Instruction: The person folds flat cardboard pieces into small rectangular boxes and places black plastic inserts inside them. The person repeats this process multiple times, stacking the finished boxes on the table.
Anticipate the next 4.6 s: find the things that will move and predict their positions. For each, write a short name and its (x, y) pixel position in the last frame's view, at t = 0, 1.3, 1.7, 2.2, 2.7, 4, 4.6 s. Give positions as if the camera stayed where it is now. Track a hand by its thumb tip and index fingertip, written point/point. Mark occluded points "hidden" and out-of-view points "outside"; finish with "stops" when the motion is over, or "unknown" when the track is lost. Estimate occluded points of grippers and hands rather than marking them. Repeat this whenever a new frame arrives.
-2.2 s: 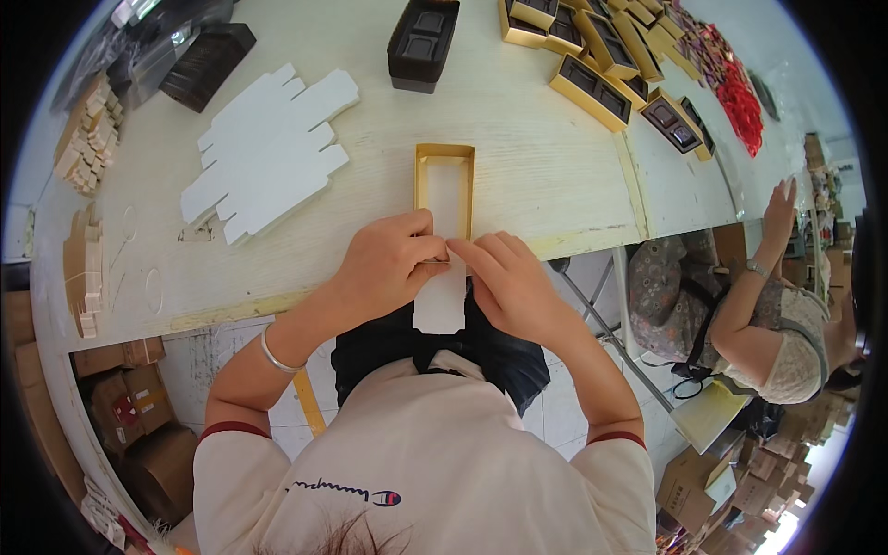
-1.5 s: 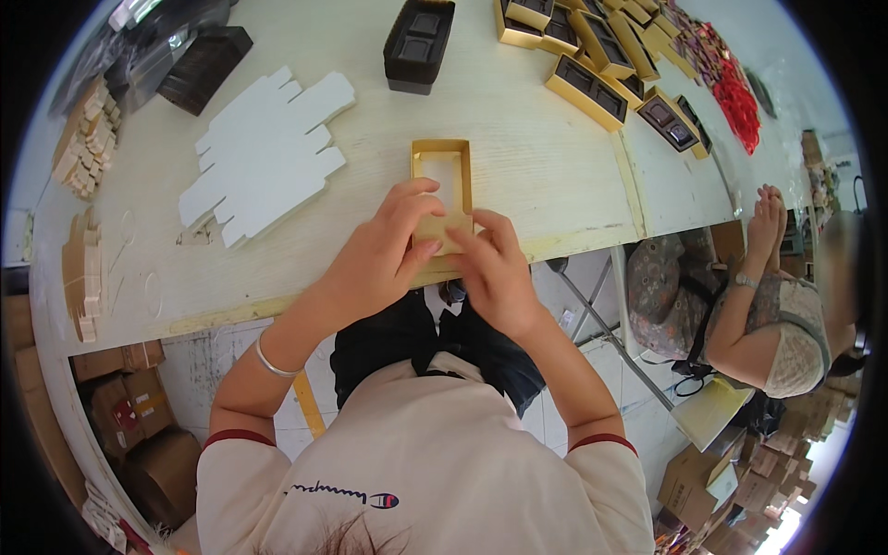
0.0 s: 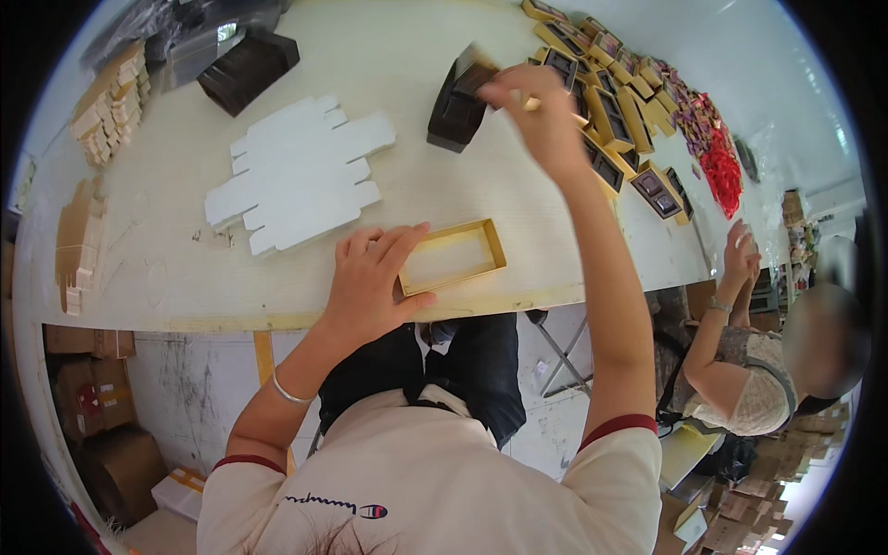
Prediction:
gold cardboard box: (447, 257) (453, 290) (460, 289) (437, 257) (423, 249) (612, 121) (581, 90)
black plastic insert: (476, 72) (480, 263) (466, 281) (441, 252) (425, 246) (613, 116) (582, 84)
left hand: (421, 294)/(422, 227) (412, 294)/(444, 234) (420, 297)/(454, 238) (457, 312)/(457, 227) (440, 288)/(464, 233) outside (159, 412)/(200, 370)
right hand: (483, 94)/(492, 95) (509, 289)/(501, 257) (478, 313)/(481, 270) (491, 290)/(476, 266) (476, 291)/(451, 271) (583, 167)/(611, 133) (356, 229)/(344, 174)

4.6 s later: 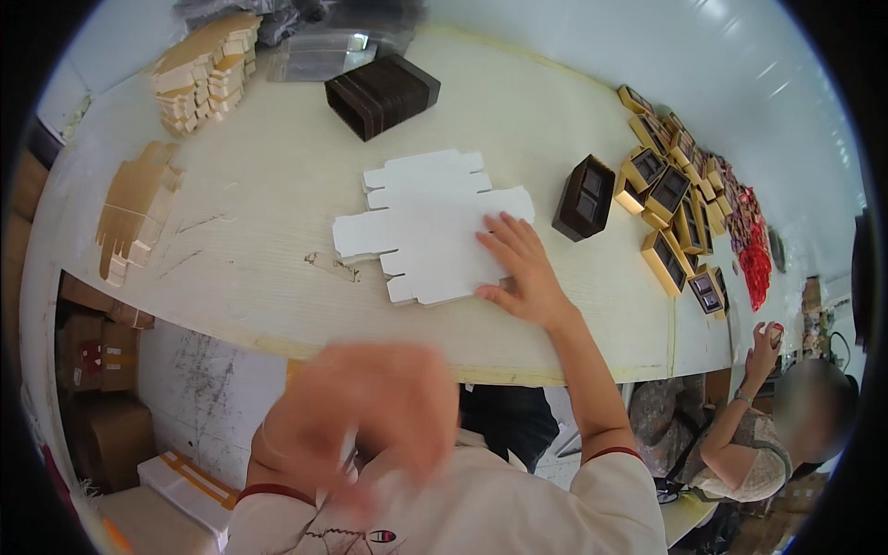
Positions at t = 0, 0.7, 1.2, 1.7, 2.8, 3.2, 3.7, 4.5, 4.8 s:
gold cardboard box: (431, 226) (438, 213) (559, 348) (558, 340) (547, 344) (556, 359) (558, 335) (555, 349) (554, 352)
left hand: (398, 488)/(429, 436) (426, 263)/(426, 257) (548, 387)/(556, 374) (532, 384)/(541, 373) (527, 309)/(560, 282) (550, 320)/(575, 311) (543, 364)/(552, 348) (551, 310)/(558, 287) (526, 327)/(532, 312)
right hand: (474, 288)/(476, 236) (487, 252)/(479, 237) (585, 376)/(590, 369) (566, 379)/(571, 368) (570, 392)/(578, 371) (557, 399)/(567, 388) (562, 377)/(575, 348) (573, 369)/(573, 365) (580, 369)/(578, 367)

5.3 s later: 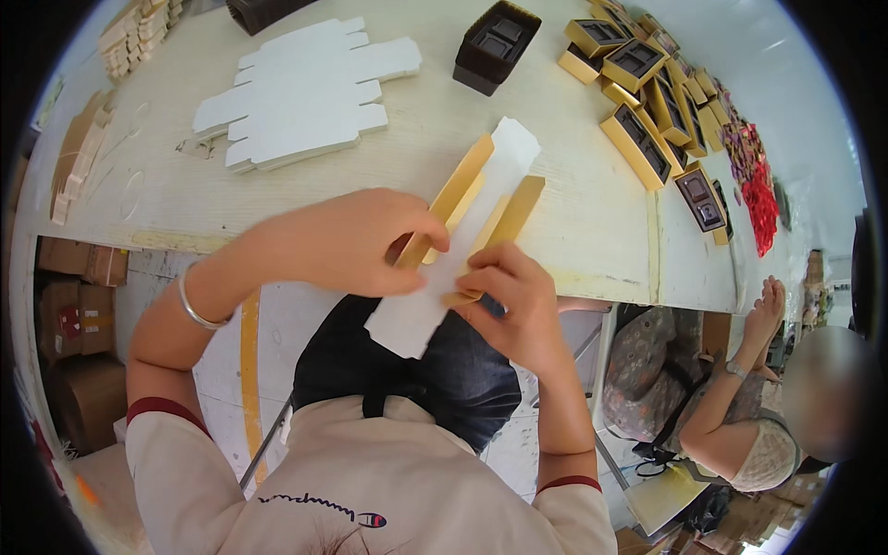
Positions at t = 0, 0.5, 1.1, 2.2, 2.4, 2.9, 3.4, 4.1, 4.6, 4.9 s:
gold cardboard box: (458, 233) (465, 219) (455, 218) (470, 223) (484, 187) (452, 220) (454, 205) (463, 208) (462, 206) (451, 224)
left hand: (395, 273)/(424, 254) (433, 286)/(438, 270) (435, 289)/(445, 267) (403, 259)/(414, 246) (425, 263)/(442, 227) (401, 290)/(415, 260) (443, 273)/(449, 264) (447, 273)/(455, 240) (444, 283)/(438, 271) (402, 295)/(395, 266)
right hand: (464, 300)/(470, 283) (458, 285)/(462, 271) (466, 320)/(456, 283) (498, 261)/(499, 240) (490, 262)/(495, 230) (493, 293)/(478, 264) (466, 283)/(467, 259) (471, 276)/(479, 262) (461, 287)/(455, 263) (519, 253)/(517, 194)

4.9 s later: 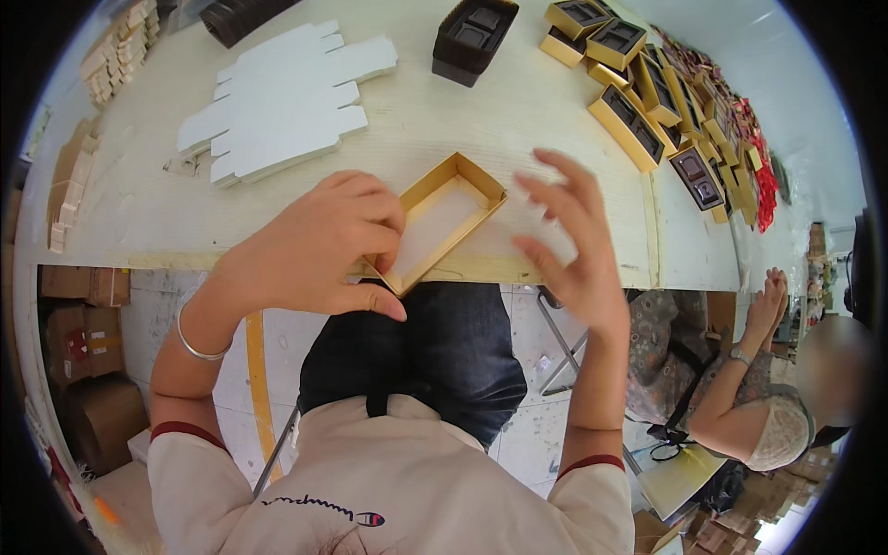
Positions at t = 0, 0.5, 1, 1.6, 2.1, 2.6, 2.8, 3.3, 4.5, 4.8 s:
gold cardboard box: (434, 222) (426, 239) (422, 227) (418, 213) (419, 216) (423, 214) (425, 217) (461, 259) (411, 218) (402, 218)
black plastic insert: (476, 29) (476, 29) (476, 29) (477, 29) (494, 36) (490, 18) outside (473, 220) (410, 213) (400, 214)
stack of black plastic inserts: (472, 44) (472, 44) (472, 44) (470, 45) (486, 53) (475, 49) (471, 68) stops
left hand: (391, 298)/(381, 270) (378, 281)/(437, 222) (402, 277)/(419, 187) (398, 259)/(396, 164) (406, 258)/(401, 162) (401, 254)/(401, 165) (405, 255)/(404, 162) (421, 270)/(439, 170) (440, 276)/(464, 195) (445, 304)/(445, 192)
right hand: (507, 246)/(499, 186) (482, 280)/(464, 188) (487, 254)/(478, 164) (478, 49)/(498, 56) (493, 60)/(502, 61) (506, 31)/(510, 28) outside/(599, 8) (556, 218)/(534, 220) (475, 271)/(449, 242) (439, 312)/(436, 233)

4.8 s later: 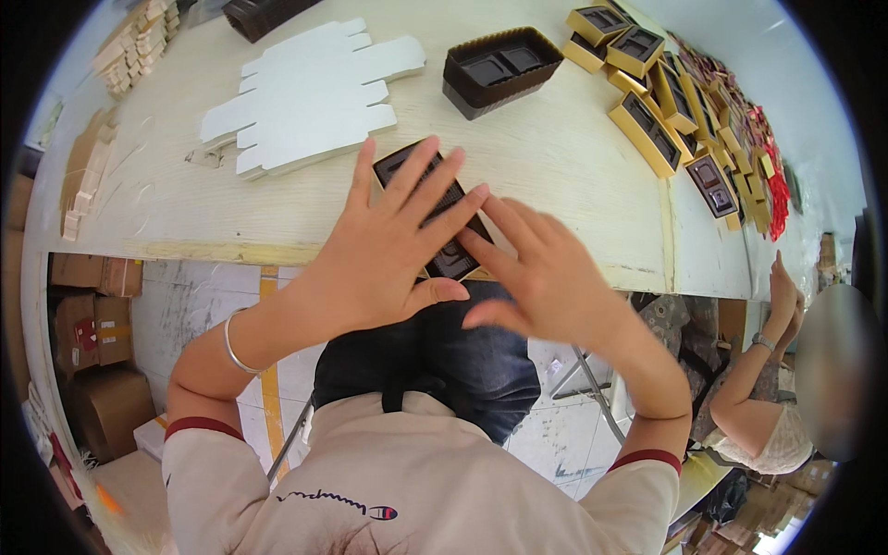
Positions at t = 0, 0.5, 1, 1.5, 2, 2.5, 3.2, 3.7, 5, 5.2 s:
gold cardboard box: (433, 215) (438, 212) (443, 222) (417, 204) (411, 188) (445, 198) (468, 249) (510, 333) (638, 63) (638, 63)
black plastic insert: (433, 211) (435, 207) (443, 220) (417, 197) (413, 183) (438, 196) (453, 258) (501, 354) (644, 52) (644, 52)
gold and white cardboard box blank: (312, 96) (312, 96) (312, 96) (312, 96) (312, 96) (312, 96) (312, 96) (312, 96) (386, 194) (481, 241)
left hand: (472, 301)/(475, 192) (427, 274)/(451, 247) (449, 271)/(486, 174) (453, 255)/(496, 184) (441, 225)/(493, 185) (461, 258)/(481, 141) (512, 276)/(511, 186) (550, 373)/(547, 292) (320, 284)/(332, 276) (436, 332)/(444, 321)
right hand: (466, 309)/(466, 231) (465, 292)/(467, 241) (464, 271)/(459, 225) (474, 252)/(471, 223) (455, 256)/(479, 220) (464, 270)/(501, 175) (519, 294)/(488, 217) (575, 403)/(552, 269) (464, 336)/(515, 294) (510, 335)/(521, 336)

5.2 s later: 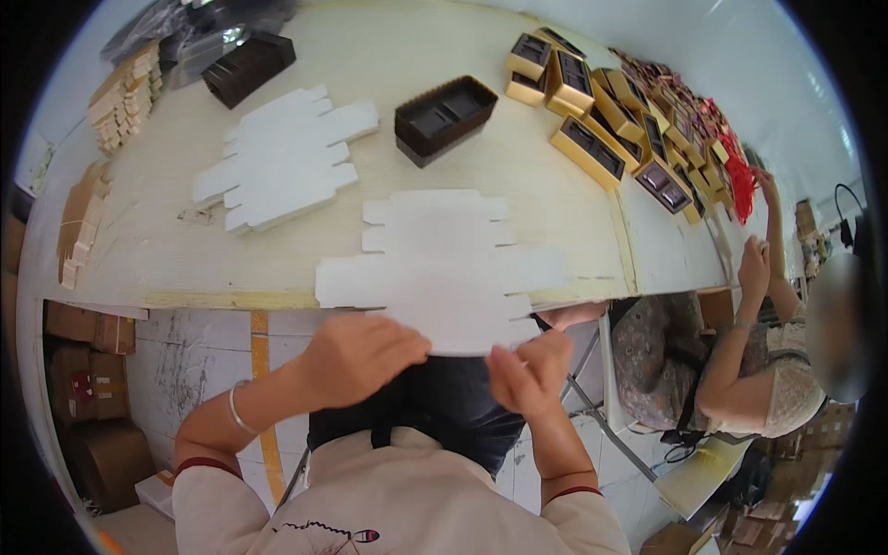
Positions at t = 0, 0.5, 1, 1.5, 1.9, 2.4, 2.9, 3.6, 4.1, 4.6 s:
gold and white cardboard box blank: (441, 272) (445, 260) (454, 256) (448, 285) (456, 266) (452, 272) (460, 255) (461, 254) (466, 242) (465, 239)
left hand: (412, 356)/(417, 346) (427, 320)/(430, 306) (438, 301)/(445, 261) (410, 255)/(437, 225) (432, 232)/(467, 221) (435, 249)/(458, 243) (447, 307)/(446, 258) (460, 307)/(454, 291) (464, 287)/(455, 287) (454, 305)/(449, 296)
right hand: (481, 354)/(488, 350) (479, 325)/(472, 300) (480, 296)/(473, 274) (509, 350)/(503, 317) (477, 288)/(487, 270) (470, 292)/(478, 286) (450, 325)/(449, 306) (469, 313)/(473, 292) (469, 314)/(471, 286) (459, 303)/(462, 284)

